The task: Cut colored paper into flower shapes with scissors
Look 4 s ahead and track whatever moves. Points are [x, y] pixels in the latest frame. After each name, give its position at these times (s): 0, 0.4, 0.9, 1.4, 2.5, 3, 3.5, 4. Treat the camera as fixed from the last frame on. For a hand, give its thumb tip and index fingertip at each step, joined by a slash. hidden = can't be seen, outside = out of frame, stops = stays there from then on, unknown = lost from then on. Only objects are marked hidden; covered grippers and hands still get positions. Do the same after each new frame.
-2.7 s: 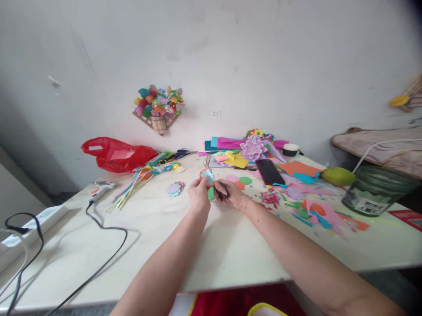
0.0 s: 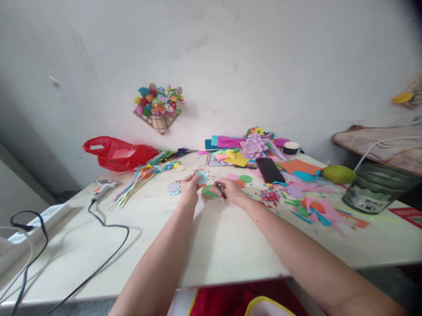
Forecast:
right hand: [209, 188]/[214, 189] [216, 184]/[220, 189] [215, 188]/[219, 192] stops

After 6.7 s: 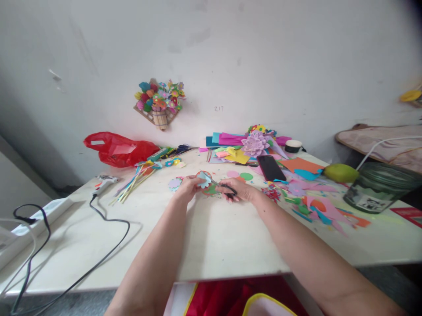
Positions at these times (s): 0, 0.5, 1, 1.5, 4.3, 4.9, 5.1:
right hand: [216, 191]/[223, 193] [219, 190]/[224, 194] [217, 190]/[223, 193] [216, 189]/[219, 191] [211, 181]/[214, 184] stops

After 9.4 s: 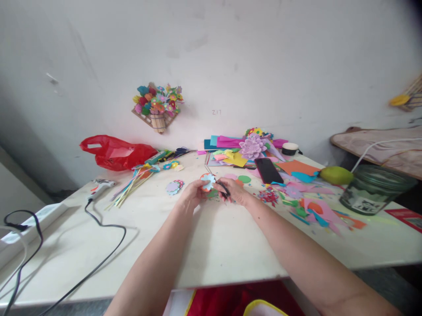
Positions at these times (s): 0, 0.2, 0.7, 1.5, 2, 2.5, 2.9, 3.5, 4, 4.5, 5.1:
black-handled scissors: [220, 187] [220, 187] [221, 187] [226, 177] [224, 180] [225, 179] [221, 180] [215, 186] stops
light blue and red paper flower stack: [208, 182] [208, 182] [207, 182] [210, 187] [215, 193] [211, 183] [204, 176] stops
left hand: [208, 183]/[209, 178] [208, 183]/[208, 178] [207, 183]/[207, 179] [211, 187]/[207, 186] [218, 193]/[213, 193] [214, 187]/[213, 185] [207, 179]/[206, 179] [205, 176]/[204, 175] stops
right hand: [211, 186]/[215, 189] [211, 186]/[215, 189] [211, 187]/[217, 190] [219, 181]/[221, 176] [218, 186]/[218, 177] [217, 183]/[221, 178] [215, 180]/[217, 184] [209, 184]/[211, 189] stops

